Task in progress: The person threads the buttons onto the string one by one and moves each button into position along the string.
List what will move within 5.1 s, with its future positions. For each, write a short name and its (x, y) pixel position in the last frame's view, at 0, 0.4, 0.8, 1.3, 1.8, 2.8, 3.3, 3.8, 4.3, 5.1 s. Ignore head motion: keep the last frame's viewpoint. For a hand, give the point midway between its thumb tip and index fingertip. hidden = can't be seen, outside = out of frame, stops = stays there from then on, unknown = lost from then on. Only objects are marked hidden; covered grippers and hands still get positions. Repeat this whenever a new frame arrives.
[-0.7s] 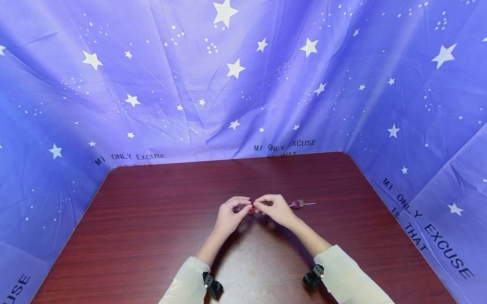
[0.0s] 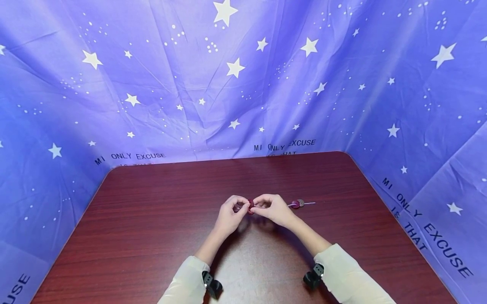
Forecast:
thin pale purple string: (289, 205) (289, 205) (289, 205) (267, 205) (270, 205) (276, 204) stops
dark magenta button: (251, 203) (251, 204) (250, 204) (254, 204) (259, 204) (267, 205) (273, 204) (279, 203) (285, 203) (289, 203)
left hand: (253, 205) (252, 206) (251, 208) (247, 208) (246, 209) (243, 210) stops
right hand: (255, 208) (252, 206) (253, 207) (257, 206) (262, 206) (271, 207) (276, 206) (282, 205) (288, 205) (293, 205)

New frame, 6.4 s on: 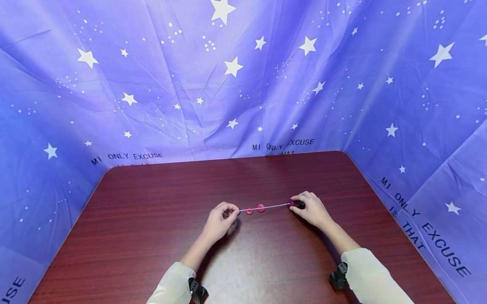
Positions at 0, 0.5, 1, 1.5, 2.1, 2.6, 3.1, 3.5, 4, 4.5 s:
right hand: (294, 205) (294, 205) (289, 201) (279, 200) (267, 203) (256, 209) (249, 213) (249, 212) (251, 212) (254, 210)

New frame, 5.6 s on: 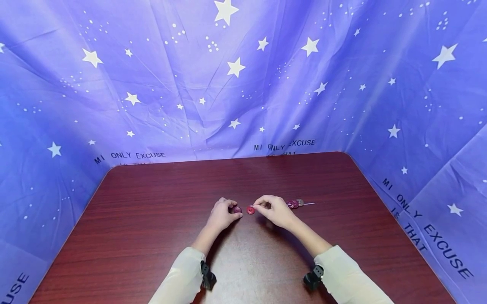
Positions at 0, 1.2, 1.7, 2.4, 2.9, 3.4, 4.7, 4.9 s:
dark magenta button: (237, 210) (236, 206) (234, 203) (238, 202) (243, 204) stops

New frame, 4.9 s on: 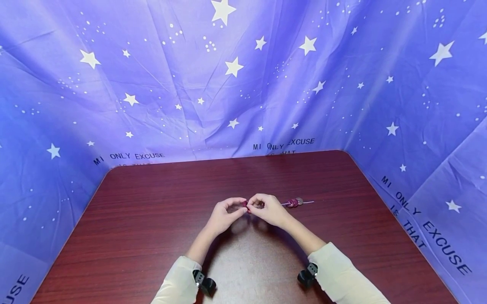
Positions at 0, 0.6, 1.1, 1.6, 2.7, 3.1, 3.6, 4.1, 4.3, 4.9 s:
thin pale purple string: (284, 204) (283, 204) (283, 205) (284, 204) (282, 205) (283, 204) (282, 205) (284, 204) (286, 204) (268, 204)

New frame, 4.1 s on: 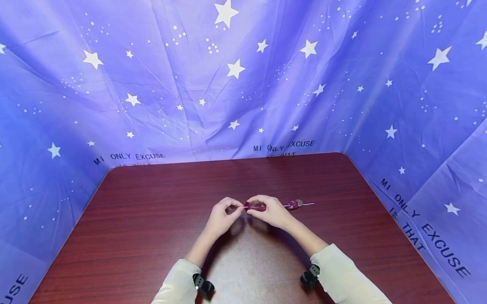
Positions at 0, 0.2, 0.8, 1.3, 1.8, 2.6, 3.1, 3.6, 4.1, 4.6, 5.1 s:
thin pale purple string: (285, 205) (286, 205) (268, 205) (271, 205) (274, 205) (278, 204) (272, 205) (273, 204) (275, 205) stops
dark magenta button: (247, 205) (248, 205) (254, 205) (258, 205) (263, 205) (270, 204) (273, 202) (275, 203) (278, 202) (280, 202) (282, 203)
right hand: (251, 208) (252, 208) (258, 207) (261, 207) (266, 206) (273, 206) (277, 205) (279, 205) (281, 205) (283, 205) (285, 205)

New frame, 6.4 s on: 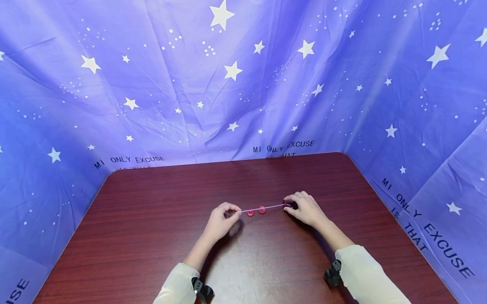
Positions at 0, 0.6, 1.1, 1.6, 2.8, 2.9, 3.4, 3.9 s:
thin pale purple string: (278, 206) (278, 206) (278, 207) (278, 206) (275, 208) (272, 209) (265, 208) (279, 206)
right hand: (289, 206) (290, 206) (289, 207) (288, 207) (267, 203) (264, 205) (253, 210) (250, 212)

